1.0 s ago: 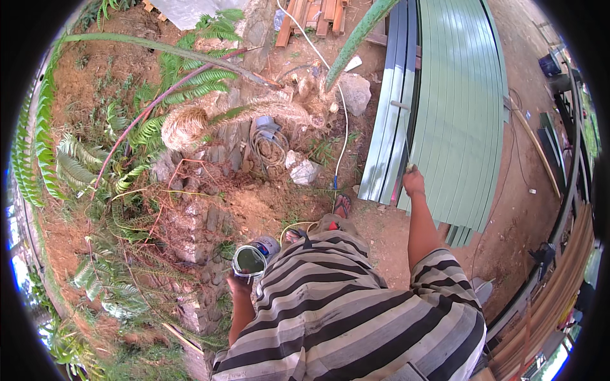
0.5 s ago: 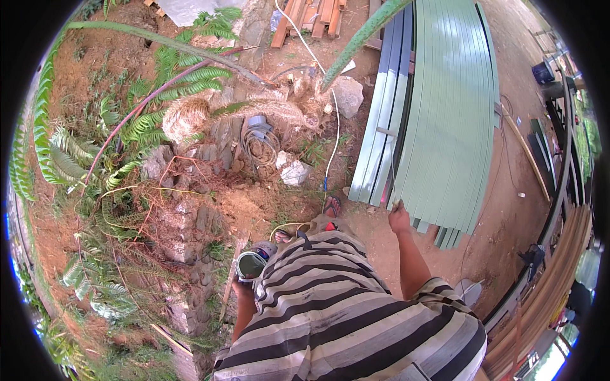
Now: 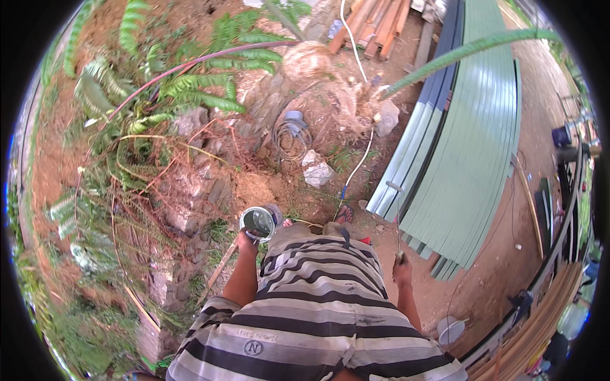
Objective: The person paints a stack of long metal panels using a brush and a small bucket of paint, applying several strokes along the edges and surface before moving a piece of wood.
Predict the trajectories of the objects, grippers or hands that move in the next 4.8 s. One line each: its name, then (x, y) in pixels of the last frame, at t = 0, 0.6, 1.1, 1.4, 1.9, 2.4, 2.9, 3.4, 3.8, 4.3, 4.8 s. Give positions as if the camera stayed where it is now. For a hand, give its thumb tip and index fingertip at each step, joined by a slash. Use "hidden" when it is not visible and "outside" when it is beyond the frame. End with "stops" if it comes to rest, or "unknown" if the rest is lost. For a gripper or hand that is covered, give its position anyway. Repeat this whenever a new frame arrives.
open can of green paint: (259, 223) (243, 211) (230, 207) (236, 185) (226, 115) (247, 101) (264, 71) (300, 47) (330, 38) (346, 59) (352, 69)
small paint roller with yellowish handle: (398, 233) (301, 225) (264, 226) (256, 197) (201, 147) (277, 77) (313, 43) (341, 21) (367, 33) (388, 60) (395, 74)
left hand: (245, 226)/(250, 229) (240, 206)/(246, 209) (231, 200)/(237, 204) (237, 175)/(242, 182) (230, 113)/(234, 122) (262, 80)/(268, 88) (274, 52)/(281, 58) (242, 108)/(245, 104) (239, 79)/(242, 84) (229, 64)/(233, 68) (224, 55)/(227, 56)
right hand: (399, 258)/(403, 253) (353, 267)/(348, 244) (306, 248)/(291, 227) (285, 205)/(273, 185) (201, 164)/(191, 121) (262, 78)/(274, 68) (286, 57)/(291, 53) (316, 31)/(326, 31) (346, 29)/(355, 32) (363, 50)/(371, 59) (369, 65)/(375, 67)

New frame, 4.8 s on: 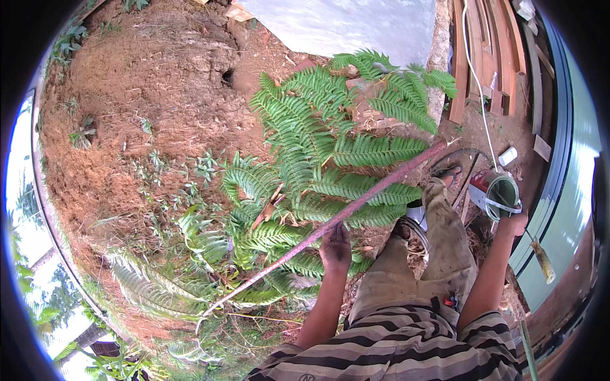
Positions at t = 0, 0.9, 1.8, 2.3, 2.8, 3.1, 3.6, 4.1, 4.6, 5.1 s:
open can of green paint: (494, 193) (514, 185) (522, 192) (540, 197) (539, 205) (528, 183) (509, 169) (519, 164) (531, 147) (548, 121)
small paint roller with yellowish handle: (539, 256) (519, 257) (521, 262) (536, 261) (530, 273) (528, 241) (528, 220) (530, 217) (555, 214) (580, 188)
white plastic cup: (507, 156) (507, 156) (507, 156) (507, 156) (507, 156) (507, 156) (504, 158) (537, 146) (507, 15) outside
right hand: (517, 205)/(520, 204) (524, 201)/(526, 198) (529, 208)/(530, 206) (545, 212)/(545, 210) (539, 219)/(540, 221) (526, 198)/(528, 203) (510, 183)/(511, 185) (517, 181)/(521, 180) (538, 165)/(539, 161) (557, 141)/(558, 129)

